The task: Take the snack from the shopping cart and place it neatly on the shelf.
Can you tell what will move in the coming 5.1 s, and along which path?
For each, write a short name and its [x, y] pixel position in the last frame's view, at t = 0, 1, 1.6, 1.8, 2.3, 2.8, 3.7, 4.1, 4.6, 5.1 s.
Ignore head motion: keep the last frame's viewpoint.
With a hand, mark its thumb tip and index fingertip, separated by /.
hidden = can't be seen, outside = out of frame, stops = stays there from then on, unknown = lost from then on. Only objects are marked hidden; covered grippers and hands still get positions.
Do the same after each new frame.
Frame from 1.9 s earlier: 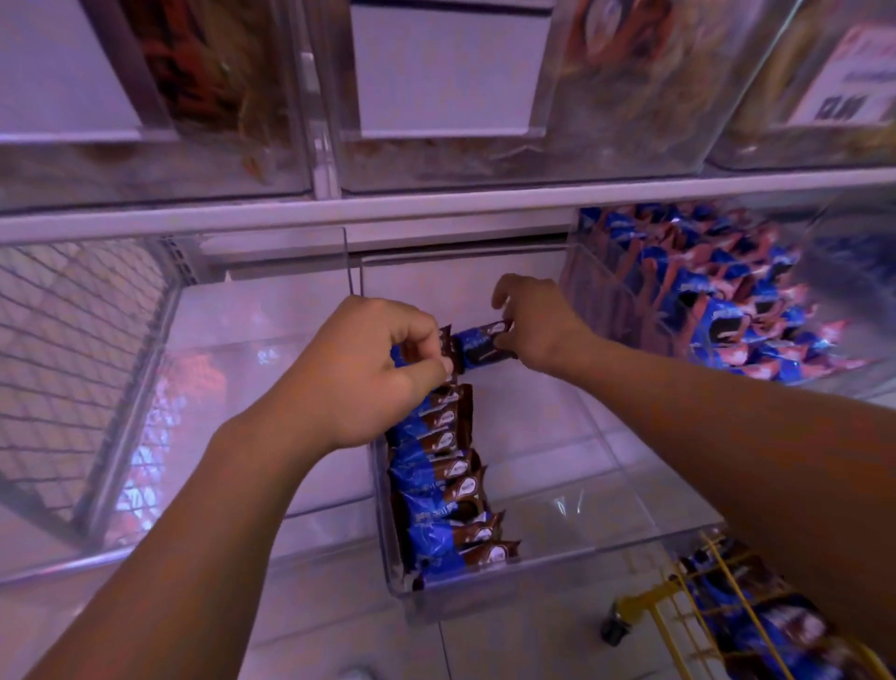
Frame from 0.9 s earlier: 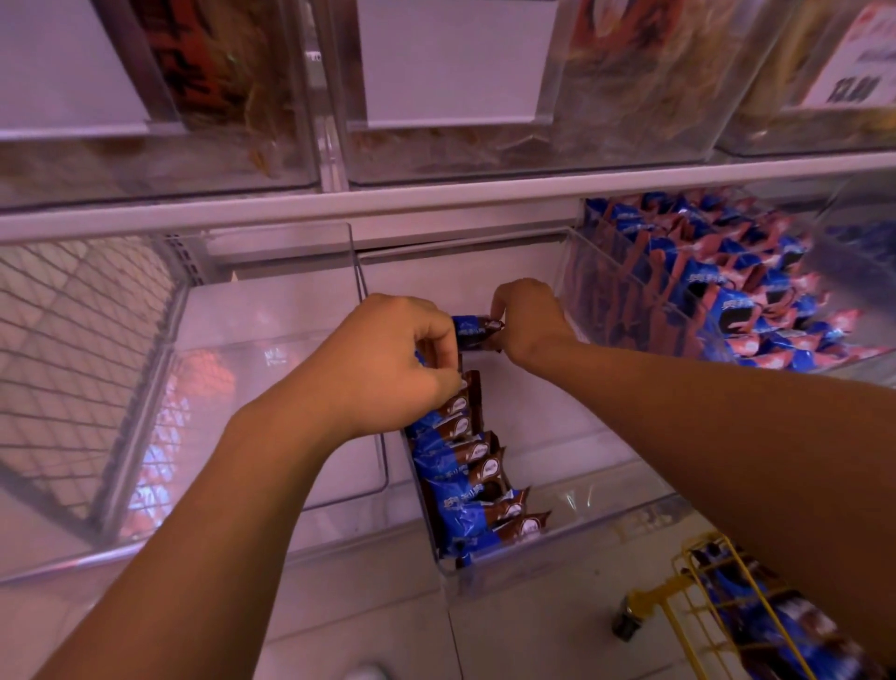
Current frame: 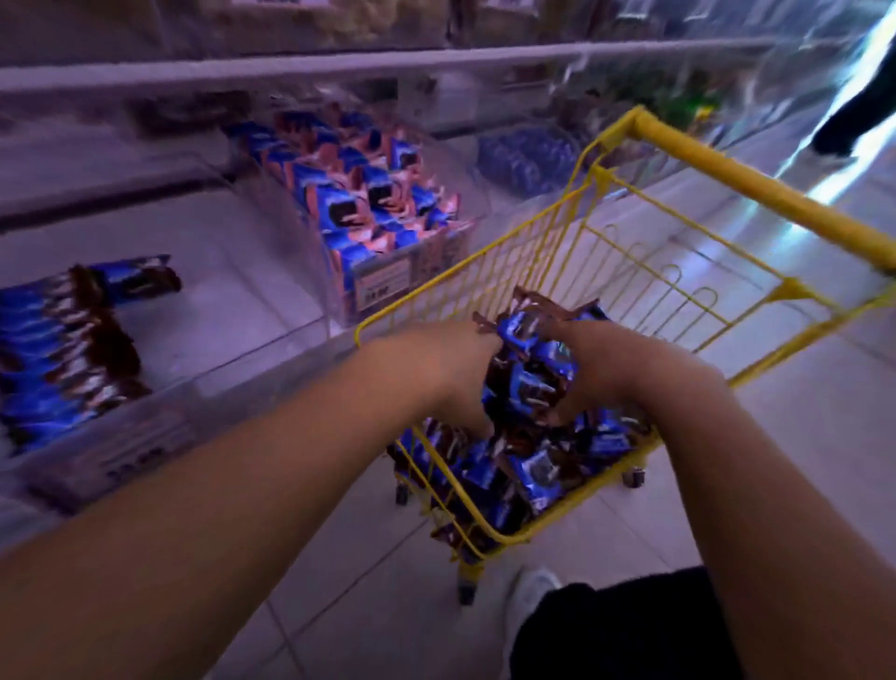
bunch of blue and brown snack packets: hidden [497, 336] [510, 302] [505, 280] [485, 278] [457, 285] [430, 293] [230, 260] [142, 278] [139, 289]
left hand: [491, 428]/[488, 353] [488, 326]/[465, 330] [402, 242]/[447, 290] [457, 270]/[465, 287] [423, 265]/[426, 273] [411, 247]/[442, 253] [421, 237]/[432, 247] [216, 270]/[208, 218] outside outside
right hand: [554, 430]/[532, 337] [497, 420]/[492, 337] [541, 305]/[524, 292] [541, 272]/[527, 265] [519, 262]/[507, 262] [488, 267]/[487, 268] [432, 313]/[451, 254] [267, 319]/[238, 239] [159, 304]/[149, 259] [154, 320]/[134, 257]

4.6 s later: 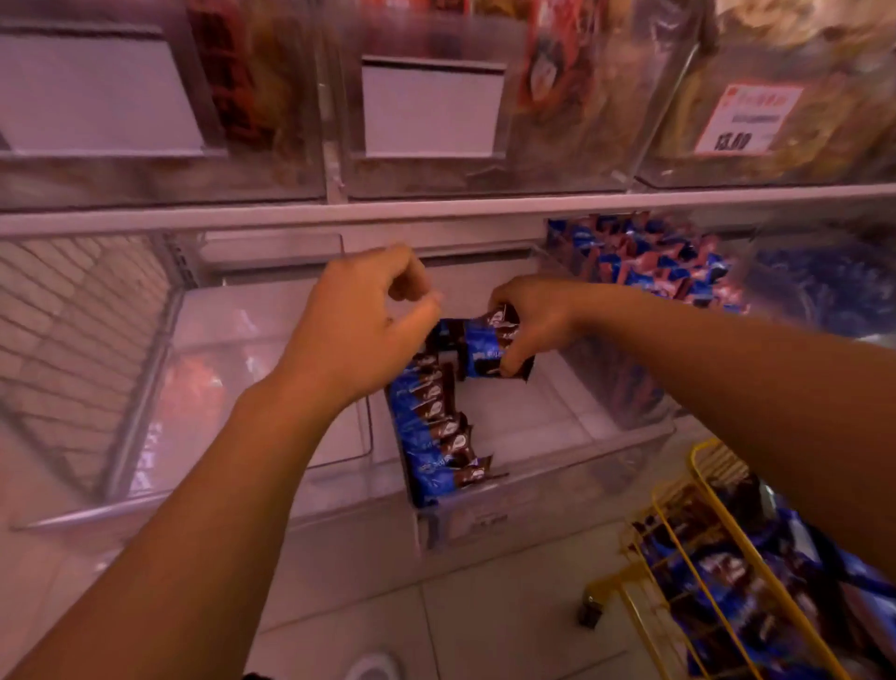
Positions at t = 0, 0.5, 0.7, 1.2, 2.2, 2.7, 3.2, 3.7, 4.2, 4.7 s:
bunch of blue and brown snack packets: [493, 346] [462, 346] stops
bunch of blue and brown snack packets: hidden hidden hidden hidden [843, 559] [871, 501] outside outside outside outside
left hand: [436, 294]/[430, 296] [428, 354]/[421, 366] [432, 355]/[428, 365] [804, 506]/[764, 482] [866, 600]/[819, 533] [881, 564]/[849, 503] [872, 478]/[878, 411] [845, 388]/[880, 428] [836, 450]/[873, 368] outside/[890, 412]
right hand: [501, 371]/[493, 329] [468, 376]/[459, 318] [464, 381]/[458, 313] [853, 508]/[850, 467] [889, 610]/[863, 536] [855, 500]/[858, 486] outside outside outside outside/[876, 411]

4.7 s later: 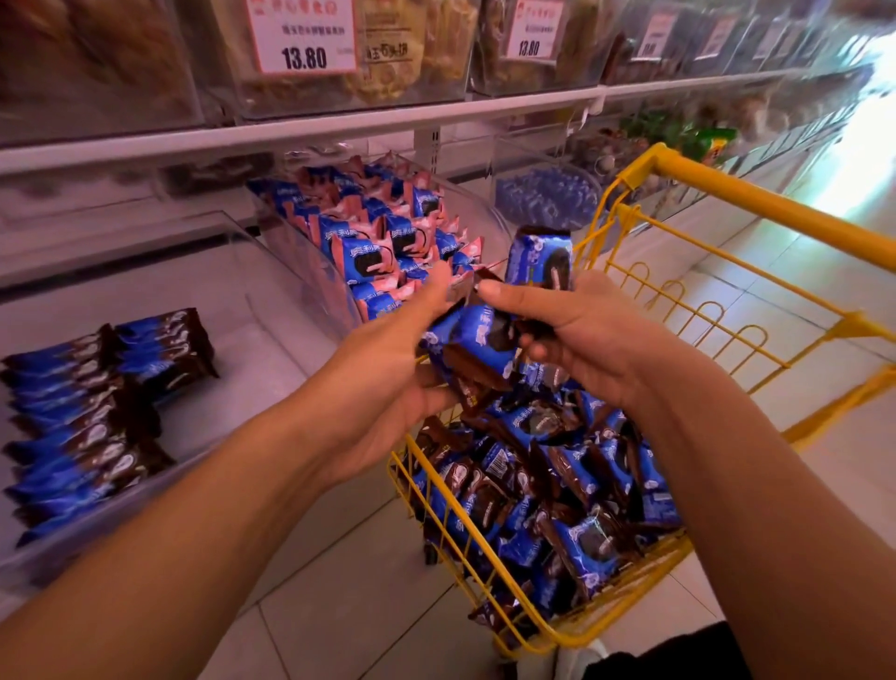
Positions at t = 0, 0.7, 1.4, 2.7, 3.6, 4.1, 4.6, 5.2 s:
bunch of blue and brown snack packets: [490, 322] [452, 310] [407, 301] [177, 395] stops
bunch of blue and brown snack packets: hidden hidden hidden hidden hidden hidden [503, 419] [507, 376]
left hand: [466, 288]/[487, 298] [443, 321]/[453, 277] [367, 276]/[393, 244] [86, 446]/[74, 444] [465, 529]/[476, 444] [436, 508]/[463, 464] [514, 366]/[464, 387] [465, 379]/[464, 339]
right hand: [480, 285]/[484, 301] [492, 282]/[464, 260] [407, 321]/[425, 293] [198, 427]/[187, 383] [602, 531]/[568, 443] [613, 507]/[543, 458] [556, 419]/[587, 423] [562, 424]/[542, 387]

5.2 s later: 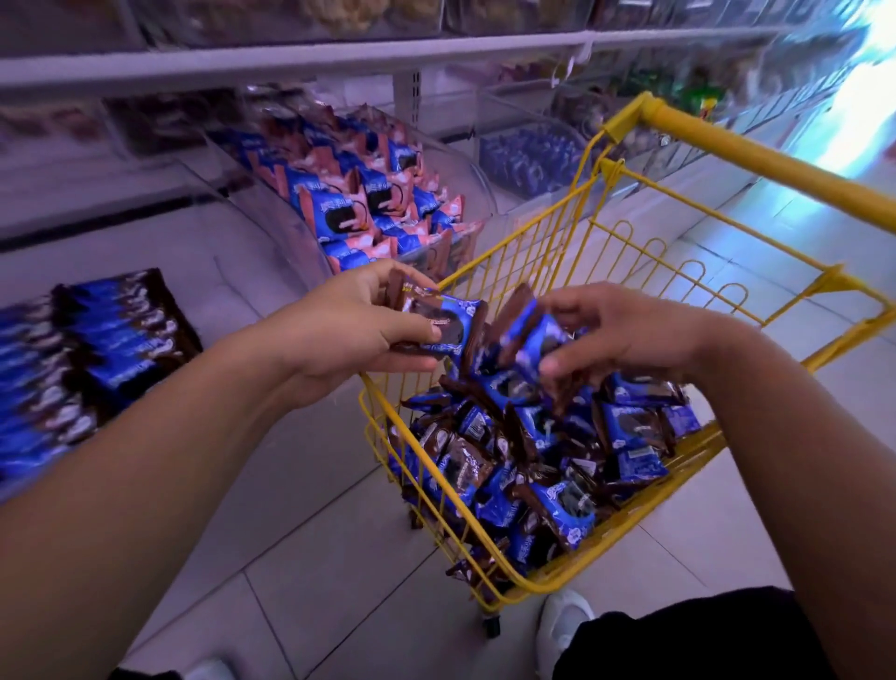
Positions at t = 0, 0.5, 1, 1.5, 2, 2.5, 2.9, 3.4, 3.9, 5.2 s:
bunch of blue and brown snack packets: [483, 331] [395, 257] [321, 297] [336, 302] [320, 331] [160, 307] [147, 369] [140, 393] [130, 389] [130, 389]
left hand: [440, 335]/[439, 294] [356, 253]/[351, 237] [296, 224]/[383, 279] [325, 296]/[392, 295] [343, 386]/[367, 340] [71, 238]/[135, 240] [7, 318]/[29, 301] [56, 402]/[55, 402] [360, 263]/[322, 282] [507, 380]/[475, 371]
right hand: [539, 380]/[520, 344] [435, 233]/[408, 253] [371, 276]/[346, 248] [421, 229]/[398, 181] [379, 343]/[346, 247] [205, 369]/[155, 271] [179, 405]/[139, 340] [158, 424]/[126, 346] [465, 325]/[479, 315] [535, 557]/[501, 441]

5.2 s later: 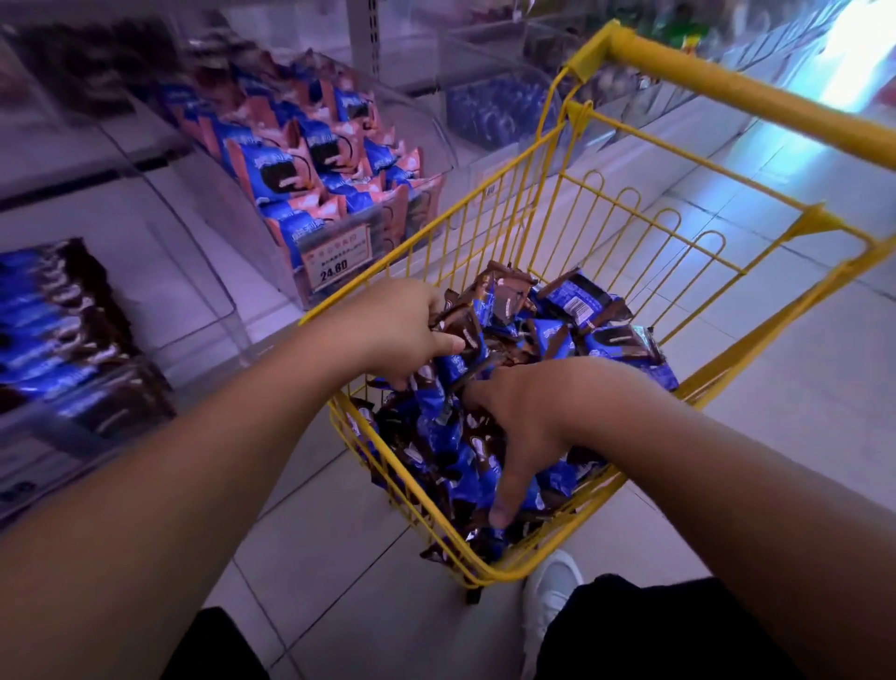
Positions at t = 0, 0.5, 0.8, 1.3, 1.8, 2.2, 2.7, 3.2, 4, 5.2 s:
pair of blue and brown snack packets: [456, 336] [451, 289] [374, 305] [326, 320] [267, 254] [195, 263] [155, 295] outside outside [35, 272]
blue and brown snack packet: hidden [566, 283] [457, 301] [508, 355] [363, 291] [321, 252] [239, 241] [8, 313] [49, 419] [59, 410]
left hand: [466, 342]/[431, 334] [442, 279]/[437, 275] [366, 319]/[362, 292] [311, 317]/[320, 264] [215, 216]/[305, 221] [223, 262]/[238, 240] [162, 231]/[240, 256] outside [24, 333]/outside [61, 329]/[28, 254]
right hand: [493, 521]/[465, 406] [536, 280]/[519, 260] [412, 280]/[397, 277] [460, 347]/[472, 344] [322, 240]/[314, 256] [334, 226]/[316, 227] [263, 243]/[266, 191] [56, 324]/[18, 279] [67, 419]/[86, 351] [36, 314]/outside

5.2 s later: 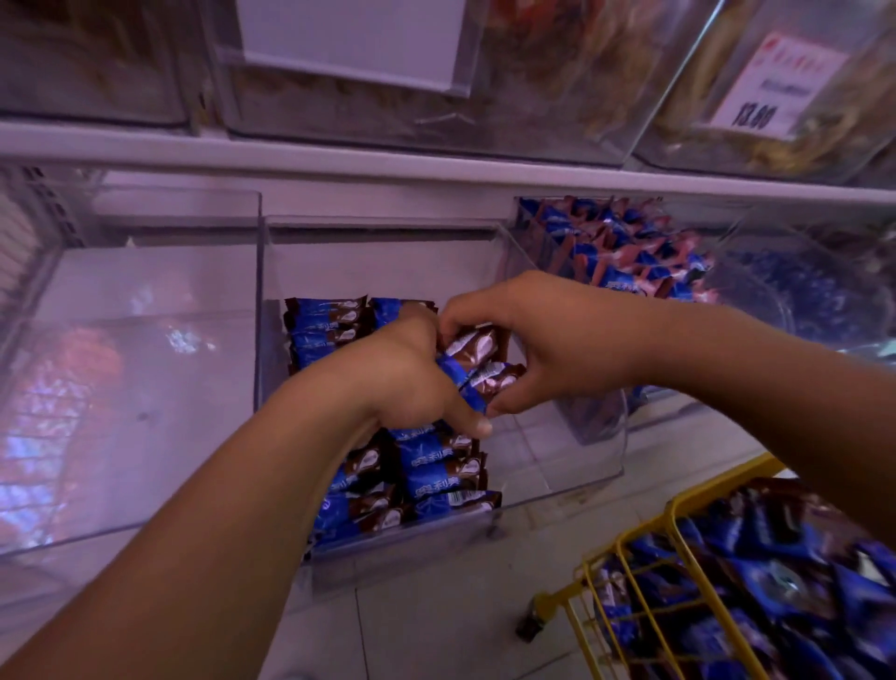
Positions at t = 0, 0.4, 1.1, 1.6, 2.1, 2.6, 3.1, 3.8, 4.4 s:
pair of blue and brown snack packets: [479, 367] [468, 313] [477, 326] [451, 318] stops
left hand: [494, 433]/[445, 331] [427, 417]/[405, 340] [420, 428]/[405, 344] [420, 427]/[403, 344] [418, 422]/[401, 345] [748, 439]/[700, 436] outside/[715, 577] [716, 665]/[747, 572] [850, 546]/[870, 596]
right hand: [482, 412]/[444, 352] [472, 319]/[473, 283] [480, 340]/[481, 300] [461, 334]/[444, 287] [456, 329]/[443, 287] [783, 495]/[796, 465] outside/[747, 551] outside/[822, 635] outside/[804, 639]

